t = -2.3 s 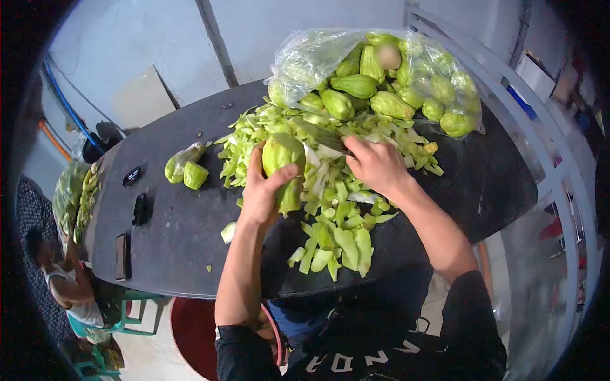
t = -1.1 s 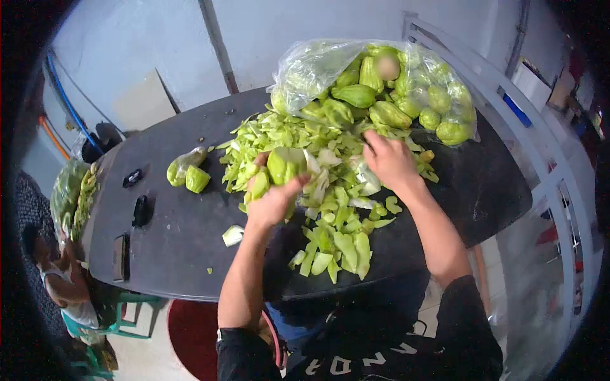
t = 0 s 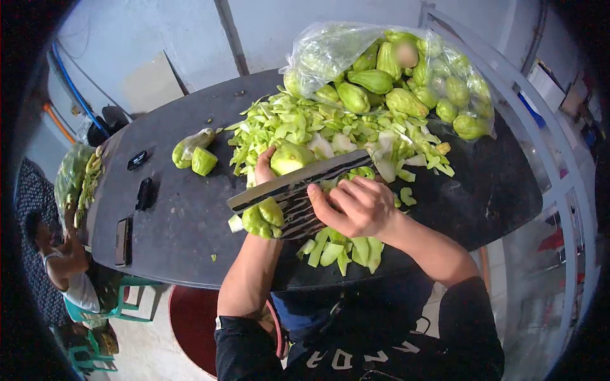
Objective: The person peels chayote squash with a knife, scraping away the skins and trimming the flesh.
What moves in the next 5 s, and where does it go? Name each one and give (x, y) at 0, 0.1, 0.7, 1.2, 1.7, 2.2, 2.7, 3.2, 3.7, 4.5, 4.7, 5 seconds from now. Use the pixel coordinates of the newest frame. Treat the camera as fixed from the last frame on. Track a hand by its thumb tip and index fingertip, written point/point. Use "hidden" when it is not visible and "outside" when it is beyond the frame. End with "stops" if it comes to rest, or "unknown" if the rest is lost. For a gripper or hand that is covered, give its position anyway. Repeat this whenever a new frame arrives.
green chayote squash: (291, 164) (291, 164) (281, 159) (285, 158) (286, 157) (300, 171) (289, 159) (278, 156) (285, 159) (299, 166) (281, 159) (287, 157)
cleaver with striped blade: (294, 195) (293, 194) (313, 177) (314, 178) (314, 181) (340, 128) (300, 192) (318, 173) (309, 180) (328, 139) (327, 141) (302, 190)
left hand: (267, 145)/(288, 144) (271, 145)/(292, 144) (261, 144)/(287, 141) (268, 144)/(294, 141) (267, 144)/(295, 139) (281, 145)/(309, 140) (260, 148)/(298, 139) (253, 146)/(287, 135) (258, 147)/(290, 142) (279, 154)/(302, 138) (252, 146)/(280, 129) (259, 147)/(297, 136)
right hand: (330, 197)/(315, 187) (330, 197)/(316, 187) (348, 185)/(336, 169) (352, 192)/(337, 169) (352, 188)/(340, 177) (365, 146)/(364, 135) (337, 189)/(324, 181) (348, 179)/(338, 168) (348, 191)/(331, 169) (358, 157)/(356, 148) (360, 160)/(358, 150) (338, 193)/(322, 179)

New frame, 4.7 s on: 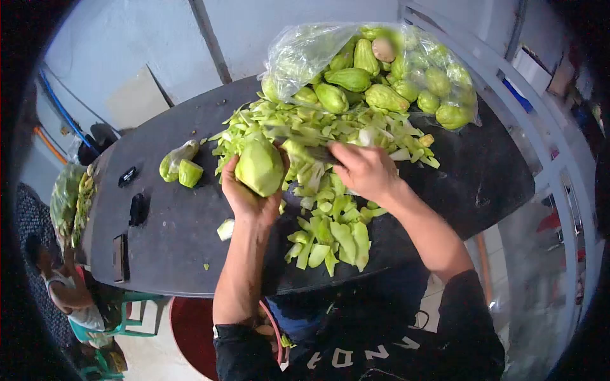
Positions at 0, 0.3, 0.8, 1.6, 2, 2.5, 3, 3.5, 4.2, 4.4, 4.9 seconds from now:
green chayote squash: (260, 166) (265, 163) (262, 160) (267, 179) (268, 172) (259, 161) (261, 158) (267, 175) (255, 160) (258, 159) (262, 174)
cleaver with striped blade: (303, 144) (280, 195) (288, 181) (297, 157) (299, 147) (280, 190) (286, 175) (299, 150) (279, 188) (277, 188) (300, 159)
left hand: (231, 156)/(257, 137) (237, 156)/(274, 142) (235, 157)/(268, 144) (244, 159)/(269, 147) (245, 160)/(273, 145) (227, 154)/(266, 140) (235, 156)/(267, 143) (243, 152)/(269, 141) (225, 156)/(259, 145) (228, 158)/(260, 146) (232, 158)/(261, 142)
right hand: (338, 161)/(334, 151) (317, 195)/(298, 183) (323, 186)/(308, 172) (328, 170)/(321, 158) (329, 169)/(329, 157) (315, 191)/(303, 179) (323, 186)/(308, 167) (331, 170)/(325, 150) (313, 188)/(300, 174) (313, 188)/(300, 174) (328, 175)/(324, 158)

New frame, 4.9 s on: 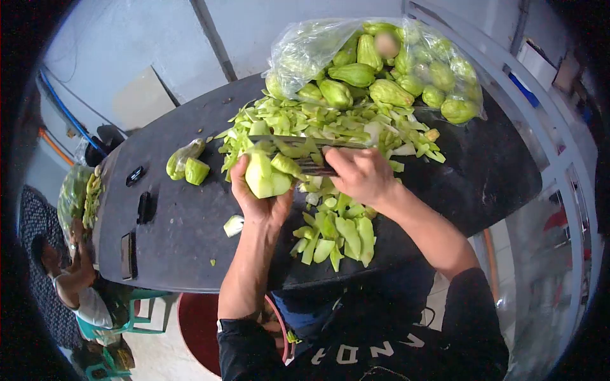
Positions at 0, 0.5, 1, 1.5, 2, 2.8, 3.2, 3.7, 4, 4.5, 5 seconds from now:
green chayote squash: (266, 170) (273, 170) (258, 158) (259, 161) (255, 158) (272, 178) (276, 176) (252, 162) (260, 162) (258, 160) (258, 157)
cleaver with striped blade: (303, 155) (307, 142) (283, 183) (278, 191) (293, 173) (303, 157) (306, 145) (301, 162) (284, 189) (292, 174) (297, 176)
left hand: (236, 155)/(265, 139) (243, 161)/(274, 137) (228, 152)/(258, 141) (228, 155)/(261, 147) (227, 154)/(254, 136) (238, 158)/(267, 134) (244, 159)/(280, 139) (223, 151)/(254, 136) (229, 151)/(271, 144) (228, 154)/(264, 143) (232, 156)/(262, 138)
right hand: (332, 170)/(327, 153) (338, 160)/(336, 147) (321, 180)/(312, 171) (314, 185)/(305, 179) (329, 181)/(318, 163) (338, 173)/(331, 154) (340, 157)/(339, 153) (335, 172)/(326, 158) (320, 187)/(313, 181) (328, 174)/(323, 166) (336, 175)/(330, 168)

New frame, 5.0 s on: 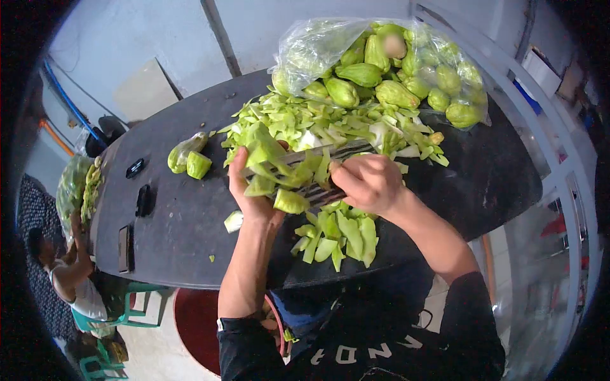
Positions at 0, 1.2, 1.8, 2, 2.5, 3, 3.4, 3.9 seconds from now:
green chayote squash: (264, 152) (257, 155) (261, 163) (262, 162) (255, 159) (260, 162) (263, 168) (270, 160)
cleaver with striped blade: (303, 173) (300, 174) (289, 189) (288, 190) (302, 172) (305, 172) (308, 165) (334, 123)
right hand: (342, 174)/(337, 167) (336, 176)/(336, 172) (327, 187)/(320, 184) (324, 191)/(322, 187) (338, 175)/(333, 168) (341, 176)/(335, 169) (346, 169)/(340, 163) (355, 142)/(358, 132)

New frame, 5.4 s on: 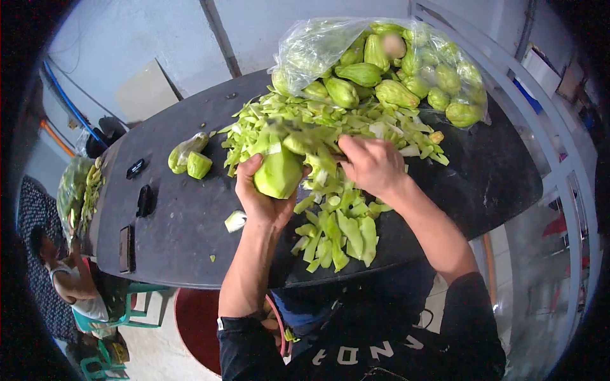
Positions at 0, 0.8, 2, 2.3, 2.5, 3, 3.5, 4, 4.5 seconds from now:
green chayote squash: (278, 168) (279, 166) (264, 171) (270, 164) (263, 158) (264, 155) (271, 166) (275, 164) (259, 154)
cleaver with striped blade: (313, 140) (317, 134) (306, 164) (322, 127) (331, 130) (296, 174) (309, 162) (311, 146) (307, 162)
left hand: (253, 155)/(277, 134) (257, 156)/(284, 134) (235, 160)/(267, 135) (240, 159)/(272, 134) (236, 148)/(259, 134) (237, 146)/(267, 133) (243, 142)/(270, 128) (250, 142)/(282, 135) (233, 145)/(263, 133)
right hand: (345, 155)/(347, 149) (348, 151)/(353, 144) (342, 179)/(340, 164) (351, 149)/(354, 139) (353, 150)/(358, 141) (330, 175)/(326, 168) (344, 168)/(338, 158) (341, 159)/(343, 148) (340, 167)/(337, 157)

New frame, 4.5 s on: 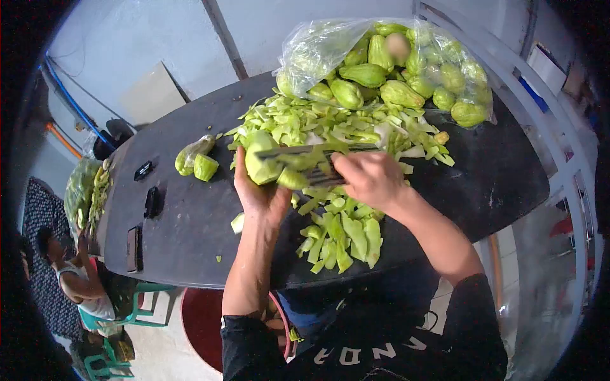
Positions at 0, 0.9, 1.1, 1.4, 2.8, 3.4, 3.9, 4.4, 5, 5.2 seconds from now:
green chayote squash: (263, 157) (265, 165) (262, 161) (268, 166) (264, 156) (276, 170) (286, 164) (278, 162) hidden hidden
cleaver with striped blade: (311, 165) (304, 161) (307, 172) (308, 167) (301, 177) (314, 143) (317, 148) (332, 126) (359, 117) (378, 116)
left hand: (237, 148)/(267, 136) (235, 154)/(264, 133) (234, 155)/(266, 133) (237, 154)/(271, 135) (234, 153)/(267, 131) (249, 157)/(283, 134) (301, 178)/(289, 145) (263, 145)/(292, 135) (338, 165)/(359, 124) (341, 141)/(378, 109)
right hand: (343, 169)/(340, 159) (337, 168)/(332, 158) (342, 172)/(335, 162) (344, 174)/(338, 161) (341, 176)/(335, 166) (345, 160)/(346, 147) (349, 160)/(353, 149) (363, 149)/(369, 138) (374, 143)/(379, 133) (384, 134)/(388, 127)

